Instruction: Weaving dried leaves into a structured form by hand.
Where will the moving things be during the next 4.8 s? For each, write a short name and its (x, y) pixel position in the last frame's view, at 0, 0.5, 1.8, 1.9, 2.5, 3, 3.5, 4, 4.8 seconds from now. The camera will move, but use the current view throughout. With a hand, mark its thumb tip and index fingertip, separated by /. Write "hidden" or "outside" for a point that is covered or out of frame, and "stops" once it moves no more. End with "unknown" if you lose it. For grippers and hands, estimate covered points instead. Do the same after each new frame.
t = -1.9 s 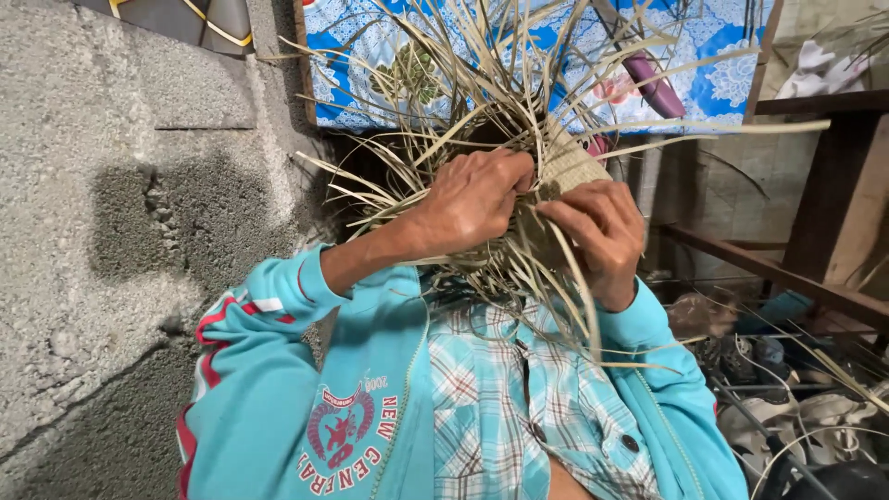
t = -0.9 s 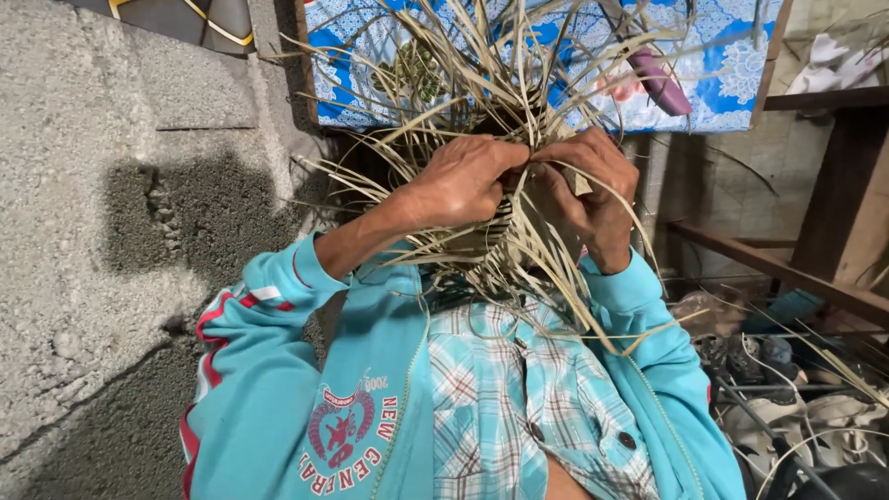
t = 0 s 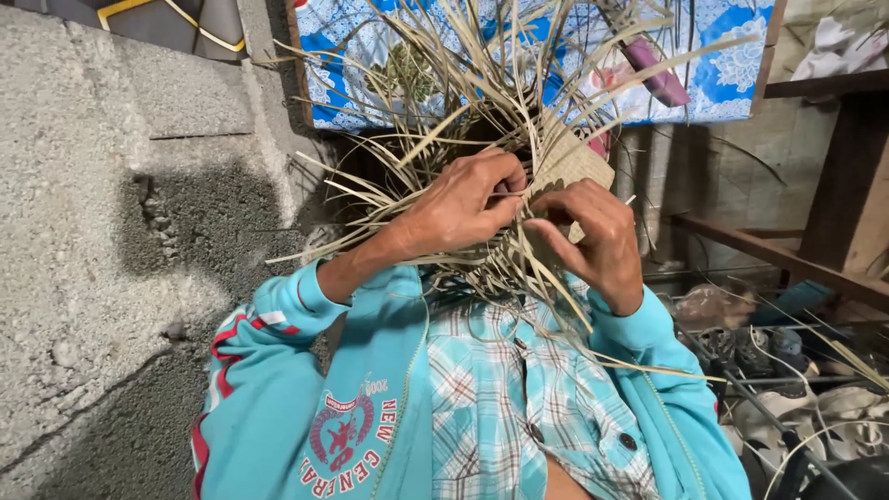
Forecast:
left hand: (516, 200)/(514, 196) (512, 200)/(517, 194) (517, 202)/(504, 195) (526, 193)/(503, 180) (521, 179)/(504, 208) (507, 199)/(502, 209) (496, 189)/(494, 201) (501, 193)/(501, 203) (503, 207)/(508, 208)
right hand: (528, 220)/(532, 208) (629, 205)/(587, 196) (530, 183)/(537, 181) (533, 181)/(545, 176) (525, 296)/(522, 279) (465, 297)/(452, 279) (528, 238)/(525, 216) (537, 233)/(528, 215) (519, 200)/(513, 191)

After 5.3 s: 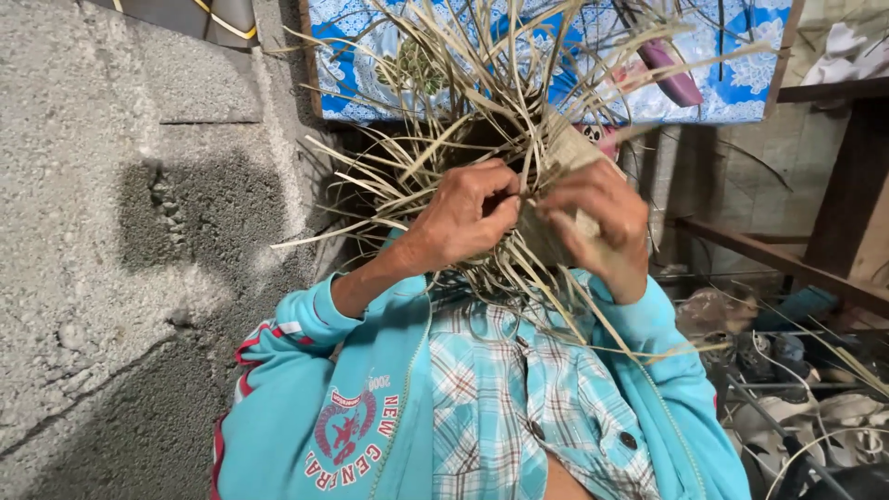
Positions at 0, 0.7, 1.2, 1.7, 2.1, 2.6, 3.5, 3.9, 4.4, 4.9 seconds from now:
partly woven dried-leaf basket with loose strands: (528, 183) (539, 179) (534, 177) (505, 162) (490, 163) (495, 160) (508, 167) (517, 169) (507, 160) (507, 161)
left hand: (515, 199)/(513, 207) (526, 192)/(515, 211) (510, 181)/(504, 200) (481, 164)/(475, 182) (477, 169)/(473, 187) (496, 168)/(482, 182) (508, 167)/(489, 194) (512, 171)/(500, 188) (505, 152)/(502, 145) (504, 154)/(503, 138)
right hand: (541, 213)/(539, 205) (542, 225)/(547, 220) (542, 205)/(543, 194) (504, 210)/(492, 173) (488, 213)/(479, 182) (482, 163)/(485, 147) (516, 197)/(516, 196) (631, 202)/(608, 225) (509, 150)/(500, 133) (507, 158)/(506, 146)

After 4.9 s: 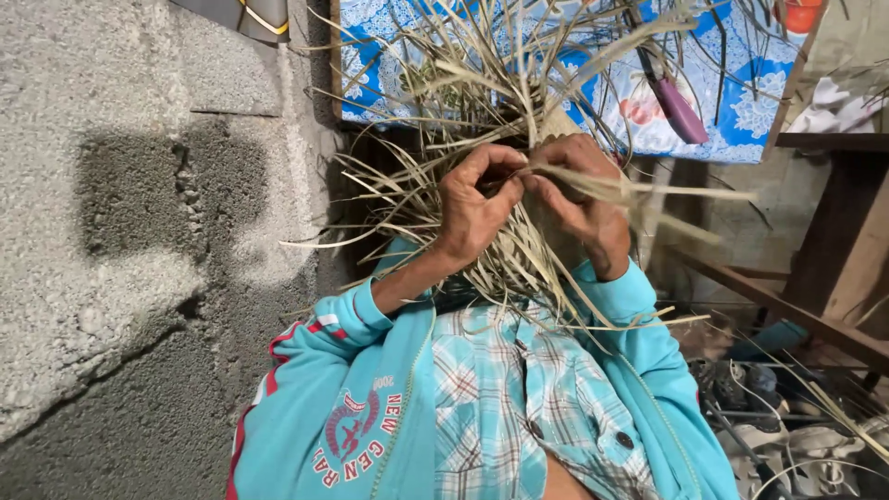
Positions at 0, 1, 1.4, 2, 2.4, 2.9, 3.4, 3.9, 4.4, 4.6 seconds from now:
partly woven dried-leaf basket with loose strands: (525, 181) (538, 187) (541, 193) (547, 199) (545, 197) (533, 195) stops
left hand: (521, 173)/(524, 158) (544, 172)/(527, 192) (564, 215)/(531, 205) (553, 187)/(528, 199) (534, 198)/(515, 202) (508, 194)/(511, 194) (505, 186)/(506, 195) (516, 199)/(513, 197) (521, 194)/(522, 194) (523, 197)/(523, 195)
right hand: (527, 178)/(526, 166) (525, 237)/(532, 224) (520, 258)/(524, 244) (514, 338)/(494, 327) (491, 309)/(471, 302) (538, 208)/(529, 192) (520, 216)/(513, 201) (534, 188)/(527, 186) (537, 185)/(536, 179) (536, 187)/(537, 180)

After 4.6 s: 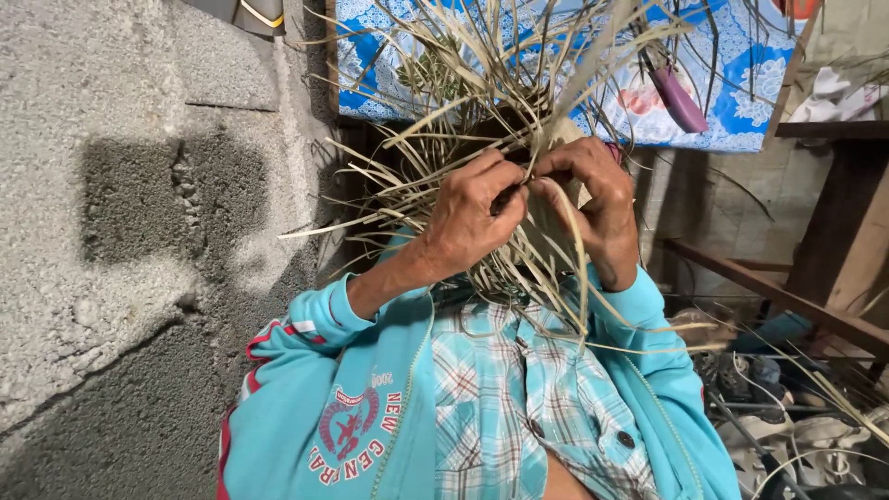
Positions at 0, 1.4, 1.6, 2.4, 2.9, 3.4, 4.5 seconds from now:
left hand: (521, 187)/(520, 186) (523, 185)/(514, 201) (521, 182)/(514, 199) (530, 185)/(508, 200) (531, 180)/(513, 200) (539, 178)/(525, 202) (532, 208)/(508, 219)
right hand: (533, 176)/(534, 169) (543, 216)/(551, 197) (545, 220)/(545, 184) (540, 166)/(548, 163) (570, 230)/(559, 237) (542, 180)/(543, 179) (501, 276)/(487, 266)

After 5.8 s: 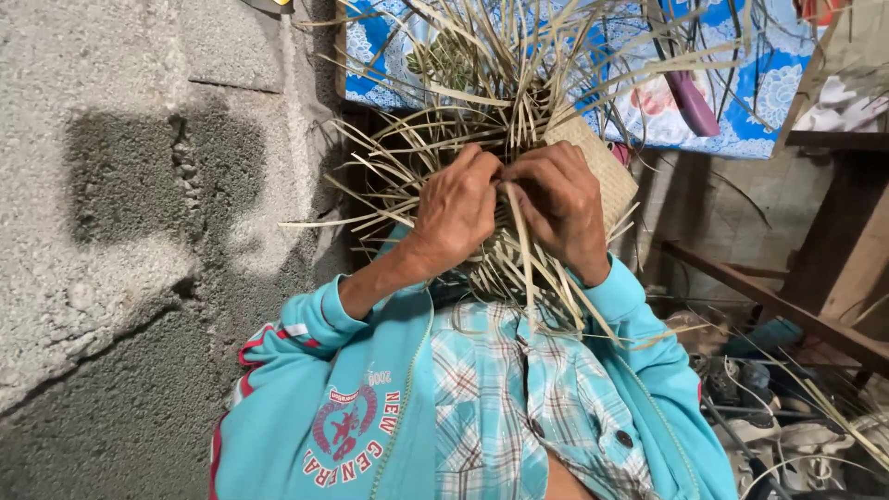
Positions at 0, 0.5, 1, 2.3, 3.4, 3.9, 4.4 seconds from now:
left hand: (486, 188)/(494, 183) (515, 180)/(515, 189) (515, 177)/(516, 186) (522, 182)/(524, 191) (526, 187)/(529, 192) (522, 193)/(525, 198) (529, 186)/(530, 199)
right hand: (505, 183)/(504, 174) (519, 208)/(519, 202) (541, 201)/(539, 183) (542, 153)/(545, 152) (563, 189)/(549, 178) (546, 201)/(544, 193) (554, 210)/(554, 194)

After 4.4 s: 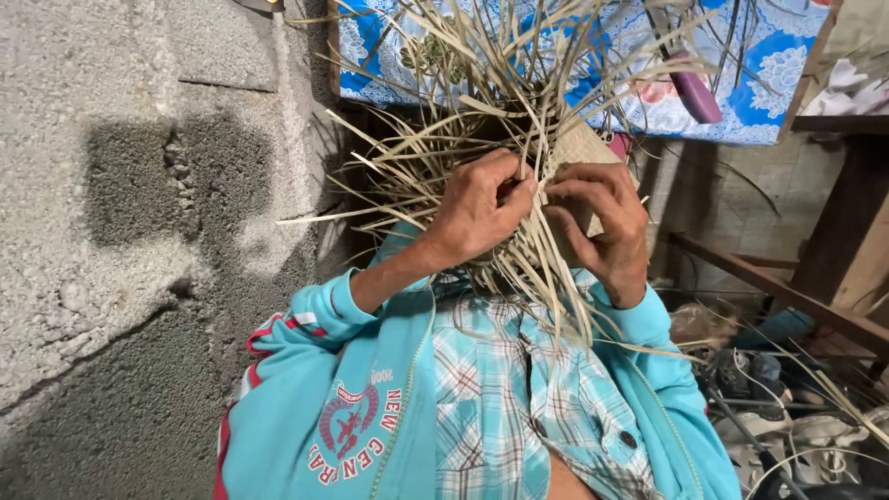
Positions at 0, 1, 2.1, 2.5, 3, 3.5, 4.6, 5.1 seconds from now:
partly woven dried-leaf basket with loose strands: (533, 181) (530, 179) (556, 188) (595, 205) (558, 184) (531, 197) (536, 176) (544, 182)
left hand: (525, 180)/(526, 193) (535, 168)/(533, 191) (568, 203)/(549, 222) (634, 277)/(640, 279) (559, 222)/(549, 224) (539, 214)/(506, 225) (529, 189)/(518, 200) (547, 180)/(522, 206)
right hand: (550, 203)/(550, 187) (562, 199)/(554, 185) (631, 164)/(618, 155) (640, 212)/(630, 203) (624, 220)/(630, 206) (546, 215)/(542, 204) (537, 220)/(548, 223) (598, 280)/(599, 265)

